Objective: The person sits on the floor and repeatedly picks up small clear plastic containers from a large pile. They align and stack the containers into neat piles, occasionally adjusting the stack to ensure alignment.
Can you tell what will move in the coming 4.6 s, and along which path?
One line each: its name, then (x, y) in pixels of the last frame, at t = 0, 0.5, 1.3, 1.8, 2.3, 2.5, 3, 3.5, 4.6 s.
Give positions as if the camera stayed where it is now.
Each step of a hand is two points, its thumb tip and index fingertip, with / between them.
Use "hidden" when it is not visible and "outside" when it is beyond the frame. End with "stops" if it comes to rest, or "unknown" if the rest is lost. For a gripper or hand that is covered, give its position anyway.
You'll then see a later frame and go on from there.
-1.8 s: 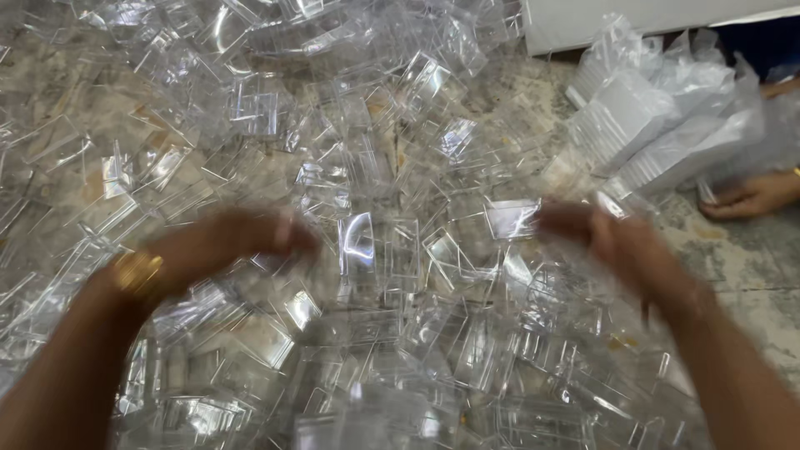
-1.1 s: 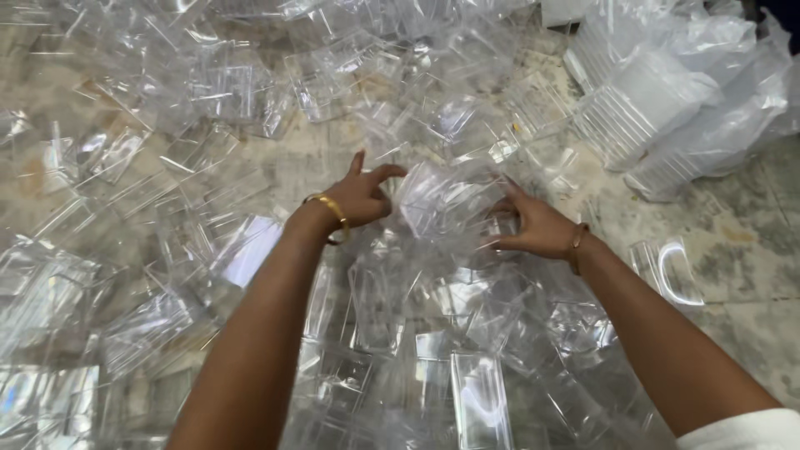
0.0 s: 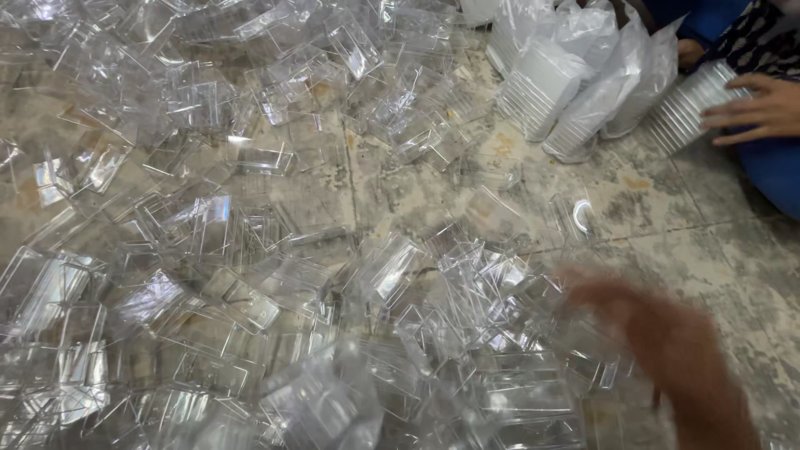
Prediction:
left hand: (374, 440)/(394, 419) (483, 208)/(484, 180) outside/(329, 366) outside outside outside outside outside outside
right hand: (606, 308)/(595, 263) (547, 233)/(540, 218) (386, 426)/(382, 391) (616, 395)/(601, 374) (490, 380)/(495, 331) outside/(387, 378) outside outside outside

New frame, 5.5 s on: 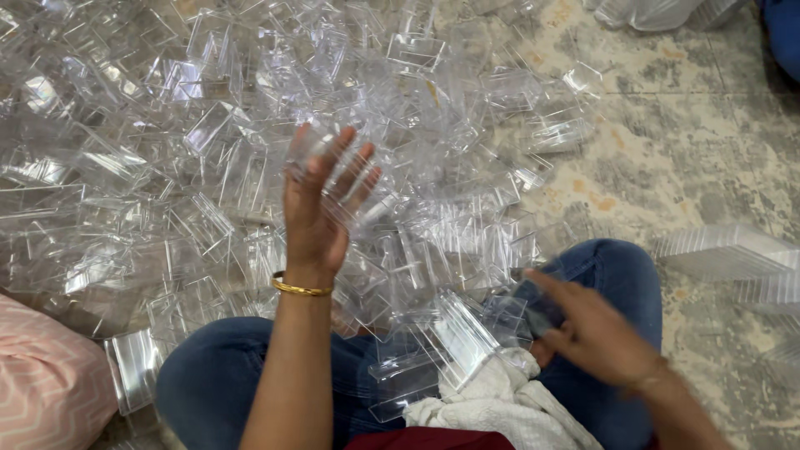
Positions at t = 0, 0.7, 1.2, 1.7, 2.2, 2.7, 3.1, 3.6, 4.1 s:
stack of clear plastic containers: (338, 175) (365, 192) (392, 204) (331, 190) (342, 165) (351, 163) (367, 160) (382, 177) (383, 165)
left hand: (315, 163)/(308, 124) (355, 191)/(354, 147) (381, 197)/(376, 152) (313, 178)/(300, 133) (317, 150)/(302, 114) (311, 139)/(311, 106) (347, 140)/(335, 104) (356, 152)/(364, 119) (326, 128)/(343, 115)
right hand: (539, 336)/(528, 269) (429, 200)/(426, 219) (448, 252)/(420, 249) (524, 341)/(531, 310) outside (602, 235)/(610, 204) (584, 181)/(586, 120) (435, 205)/(405, 193) (514, 243)/(554, 176)

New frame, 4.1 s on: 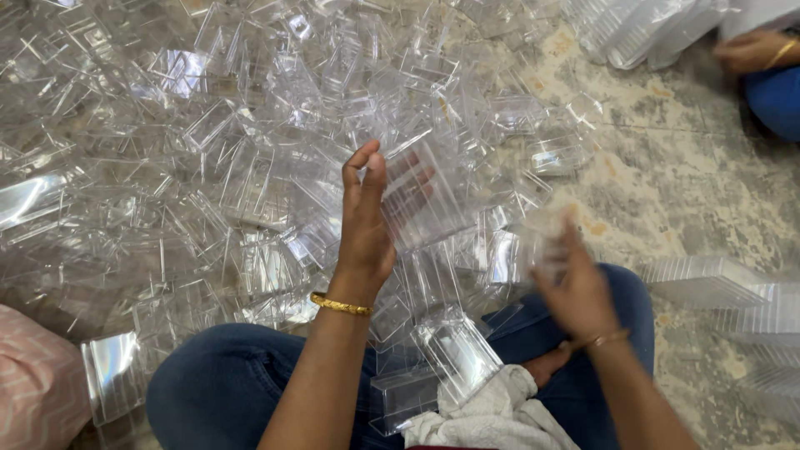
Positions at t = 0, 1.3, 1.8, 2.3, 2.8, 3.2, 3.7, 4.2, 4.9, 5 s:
stack of clear plastic containers: (419, 194) (543, 213) (627, 304) (670, 347) (707, 328) (691, 307) (694, 315) (743, 322) outside outside
clear plastic container with yellow scrap: hidden (438, 111) (438, 111) (438, 111) (438, 111) (461, 119) (443, 99) (487, 286) (527, 326) (535, 324)
small yellow scrap: hidden hidden hidden hidden hidden hidden (481, 115) (510, 276) (568, 282) (579, 283)
left hand: (374, 158)/(379, 143) (299, 179)/(297, 157) (464, 184)/(479, 170) (543, 260)/(556, 248) (483, 122)/(462, 100) (491, 105)/(452, 123) (408, 72)/(420, 128) (475, 293)/(462, 284) (544, 386)/(533, 255) (557, 393)/(558, 278)
right hand: (527, 268)/(565, 208) (531, 242)/(541, 185) (554, 257)/(522, 219) (597, 301)/(559, 250) (629, 324)/(613, 255) (625, 305)/(619, 244) (646, 298)/(621, 249) (677, 295)/(658, 238) outside/(732, 276) outside/(707, 317)

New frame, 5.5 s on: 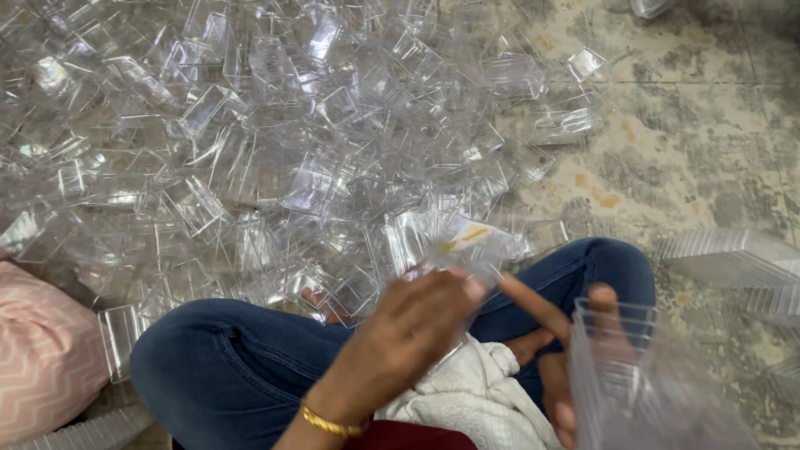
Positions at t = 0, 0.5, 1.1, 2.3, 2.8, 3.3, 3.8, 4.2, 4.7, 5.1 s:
stack of clear plastic containers: (638, 387) (556, 273) (599, 200) (527, 335) (527, 335) (527, 335) (527, 335) (525, 339) (479, 230) (403, 200)
clear plastic container with yellow scrap: (472, 254) (455, 305) (431, 308) (383, 312) (469, 310) (438, 246) (516, 288) hidden hidden hidden
small yellow scrap: (470, 235) (452, 270) (433, 305) (396, 321) (460, 306) hidden hidden hidden hidden hidden
left hand: (464, 332)/(475, 280) (475, 337)/(449, 237) (419, 238)/(392, 206) (352, 258)/(398, 227) (492, 350)/(491, 264) (424, 233)/(429, 200) (522, 305)/(525, 275) (462, 283)/(471, 259) (479, 253)/(447, 191) (432, 221)/(367, 142)
right hand: (665, 392)/(601, 293) (592, 330)/(653, 245) (605, 231)/(665, 210) (548, 340)/(562, 277) (492, 321)/(472, 309) (743, 366)/(743, 353) unknown

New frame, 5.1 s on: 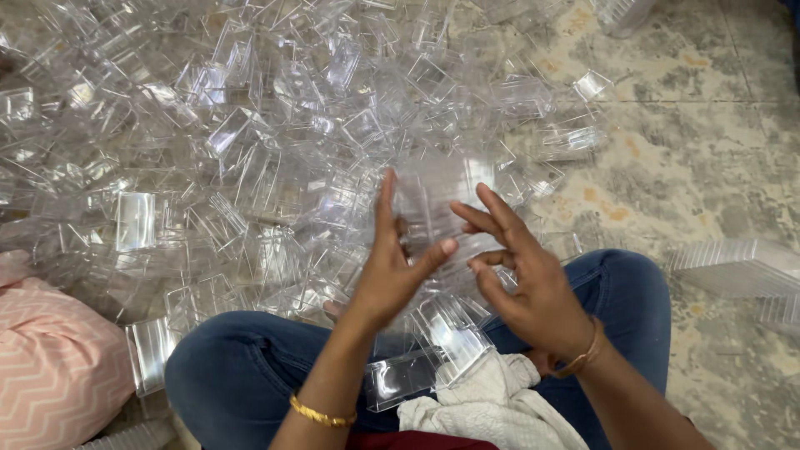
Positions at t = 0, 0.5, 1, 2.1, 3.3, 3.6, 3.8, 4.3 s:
stack of clear plastic containers: (440, 219) (335, 151) (356, 184) (309, 165) (363, 207) (371, 290) (398, 291) (345, 192)
clear plastic container: (452, 335) (452, 335) (452, 335) (452, 335) (483, 298) (576, 218) (532, 253) hidden
left hand: (454, 239)/(390, 163) (285, 147)/(309, 116) (313, 143)/(350, 129) (236, 141)/(264, 112) (327, 164)/(348, 129) (434, 228)/(454, 186) (452, 251)/(465, 203) (292, 177)/(316, 117)
right hand: (480, 266)/(493, 185) (451, 281)/(456, 246) (463, 247)/(453, 220) (434, 255)/(434, 251) (505, 312)/(509, 284) (609, 225)/(591, 206) (560, 240)/(536, 226) (419, 358)/(423, 310)

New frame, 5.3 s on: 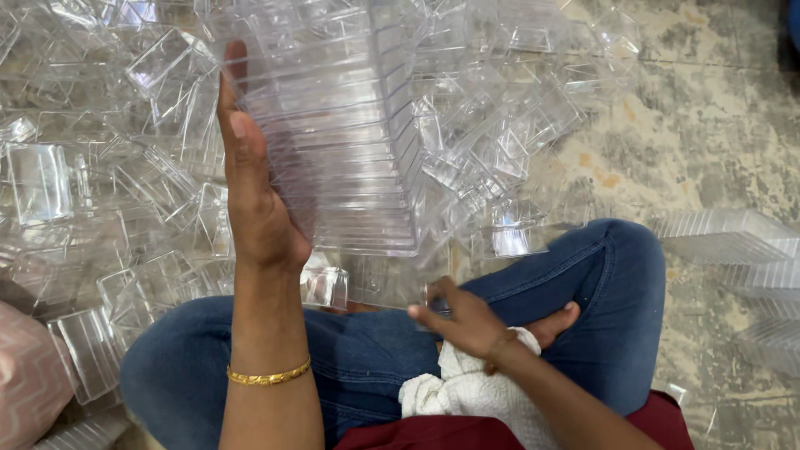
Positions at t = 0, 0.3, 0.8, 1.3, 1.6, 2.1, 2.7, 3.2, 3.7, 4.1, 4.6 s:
stack of clear plastic containers: (328, 125) (331, 127) (322, 128) (321, 126) (323, 121) (323, 130) (312, 139) (338, 164) (382, 180) (446, 247) (455, 286)
left hand: (240, 129)/(244, 64) (234, 124)/(240, 62) (226, 126)/(229, 59) (226, 123)/(228, 61) (234, 127)/(240, 62) (233, 126)/(235, 61) (227, 139)/(237, 84) (263, 160)/(246, 95) (316, 159)/(304, 97) (414, 198)/(416, 151) (460, 241)/(456, 201)
right hand: (407, 304)/(424, 292) (361, 242)/(367, 214) (434, 314)/(417, 272) (452, 301)/(443, 269) (389, 288)/(370, 237) (446, 291)/(419, 254) (727, 359)/(762, 350) (643, 301)/(678, 269) (445, 296)/(421, 271) (499, 266)/(499, 240) (518, 290)/(529, 270)

